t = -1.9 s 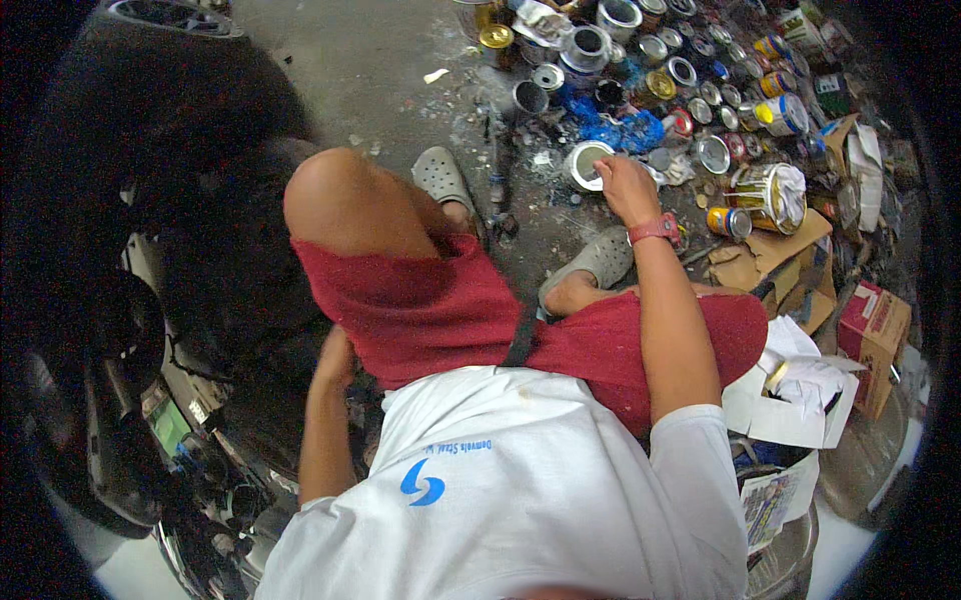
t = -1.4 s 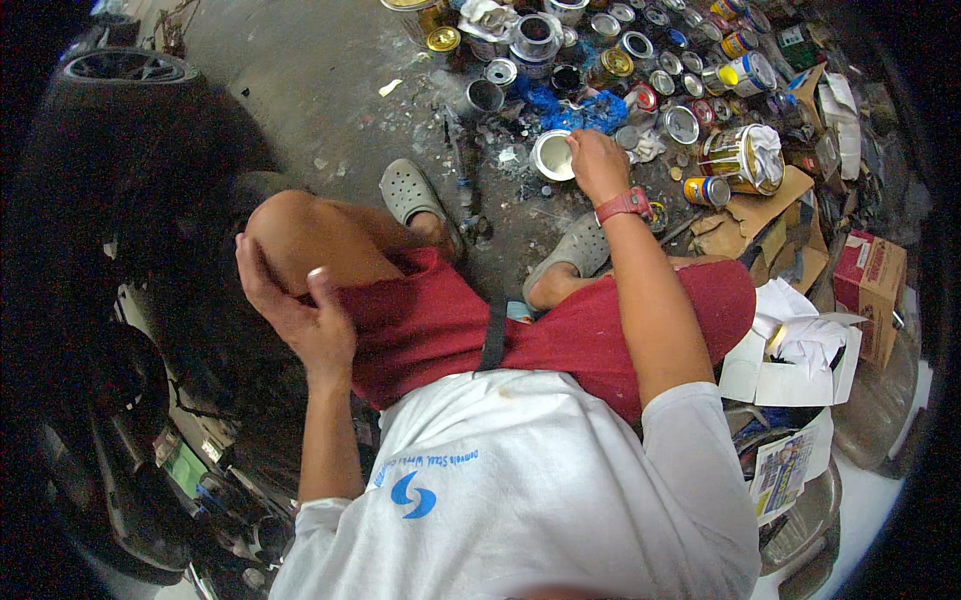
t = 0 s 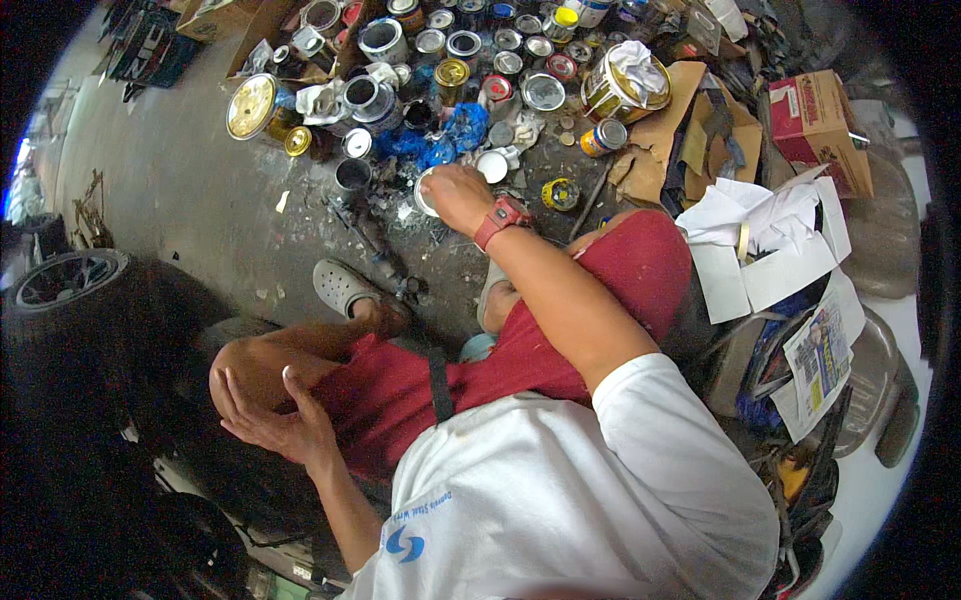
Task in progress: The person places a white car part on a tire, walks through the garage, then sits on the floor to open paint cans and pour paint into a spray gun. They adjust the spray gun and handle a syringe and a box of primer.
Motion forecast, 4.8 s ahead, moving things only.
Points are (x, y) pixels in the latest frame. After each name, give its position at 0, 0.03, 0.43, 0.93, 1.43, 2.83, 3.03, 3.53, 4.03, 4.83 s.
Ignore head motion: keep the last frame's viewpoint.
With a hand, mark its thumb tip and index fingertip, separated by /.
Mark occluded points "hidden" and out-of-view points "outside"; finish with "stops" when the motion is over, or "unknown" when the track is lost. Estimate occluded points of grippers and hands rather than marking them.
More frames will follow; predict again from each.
masking tape roll: (743, 240) (743, 240) (743, 240) (743, 240) (743, 240) (740, 229) (784, 223) (813, 230) stops
left hand: (283, 365)/(229, 366) (283, 366)/(228, 367) (285, 361)/(228, 362) (284, 363)/(230, 365) (283, 363)/(230, 362) (245, 360)/(195, 353) (214, 348)/(152, 356) (196, 339)/(154, 333) (207, 338)/(166, 332) (203, 334)/(162, 327)
right hand: (431, 193)/(431, 193) (432, 195)/(431, 194) (433, 181)/(438, 182) (443, 172)/(454, 174) (441, 175)/(451, 177) (736, 242)/(743, 245) (784, 234)/(784, 239) (730, 246)/(728, 240) (737, 264)/(741, 252) (798, 260)/(798, 261)

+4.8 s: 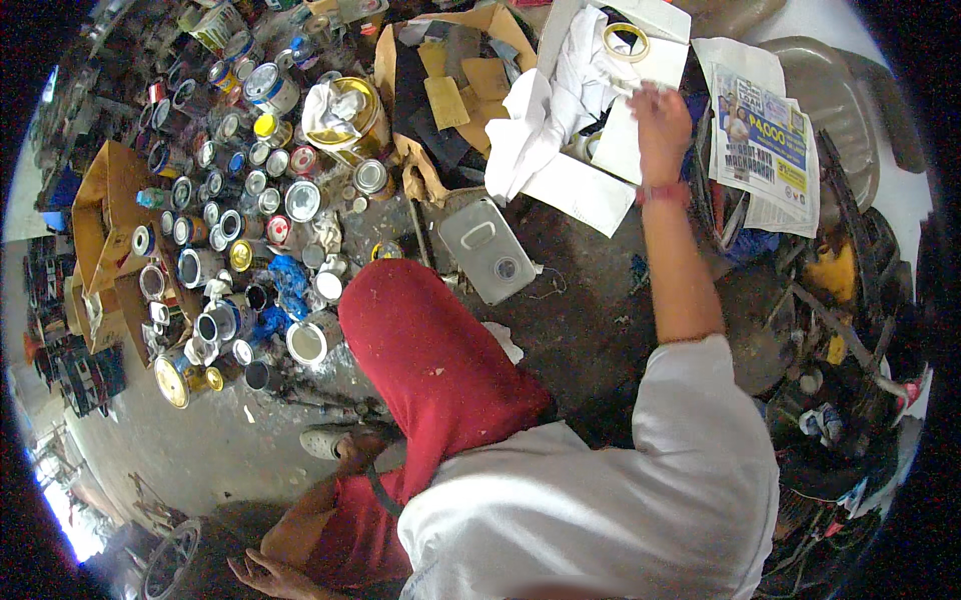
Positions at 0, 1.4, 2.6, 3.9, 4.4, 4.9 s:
white cloth rag: (544, 108) (544, 108) (544, 108) (544, 108) (563, 115) (563, 115)
white cardboard box: (604, 120) (604, 120) (623, 124) (605, 103) stops
left hand: (247, 550)/(226, 560) (221, 535)/(212, 532) (231, 544)/(225, 544) (220, 526)/(214, 529) (225, 533)/(207, 527) (223, 532)/(214, 531)
right hand: (636, 93)/(639, 92) (725, 254)/(724, 257) (642, 147)/(646, 141) (588, 160)/(575, 127) (569, 100)/(594, 89) (570, 85)/(614, 94)

